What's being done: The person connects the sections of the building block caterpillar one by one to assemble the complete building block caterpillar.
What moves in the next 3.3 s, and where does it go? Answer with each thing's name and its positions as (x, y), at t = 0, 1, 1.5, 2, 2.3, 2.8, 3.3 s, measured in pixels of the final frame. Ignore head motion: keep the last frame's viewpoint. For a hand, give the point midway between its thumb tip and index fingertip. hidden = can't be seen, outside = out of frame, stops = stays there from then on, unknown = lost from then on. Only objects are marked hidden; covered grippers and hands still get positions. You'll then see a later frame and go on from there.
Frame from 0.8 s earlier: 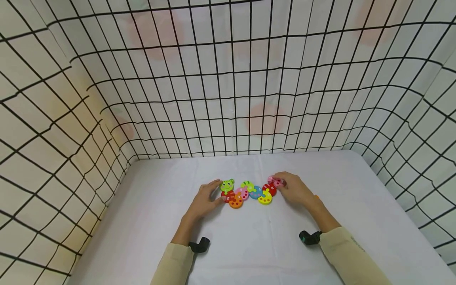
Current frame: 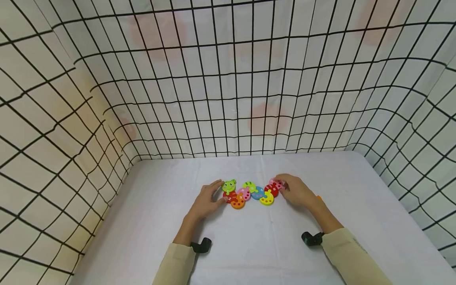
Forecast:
orange caterpillar tail block: hidden (315, 202) (315, 200) (311, 195) (306, 191) (294, 188) (287, 188)
right hand: (280, 184) (313, 200) (316, 200) (312, 195) (307, 191) (295, 187) (288, 187)

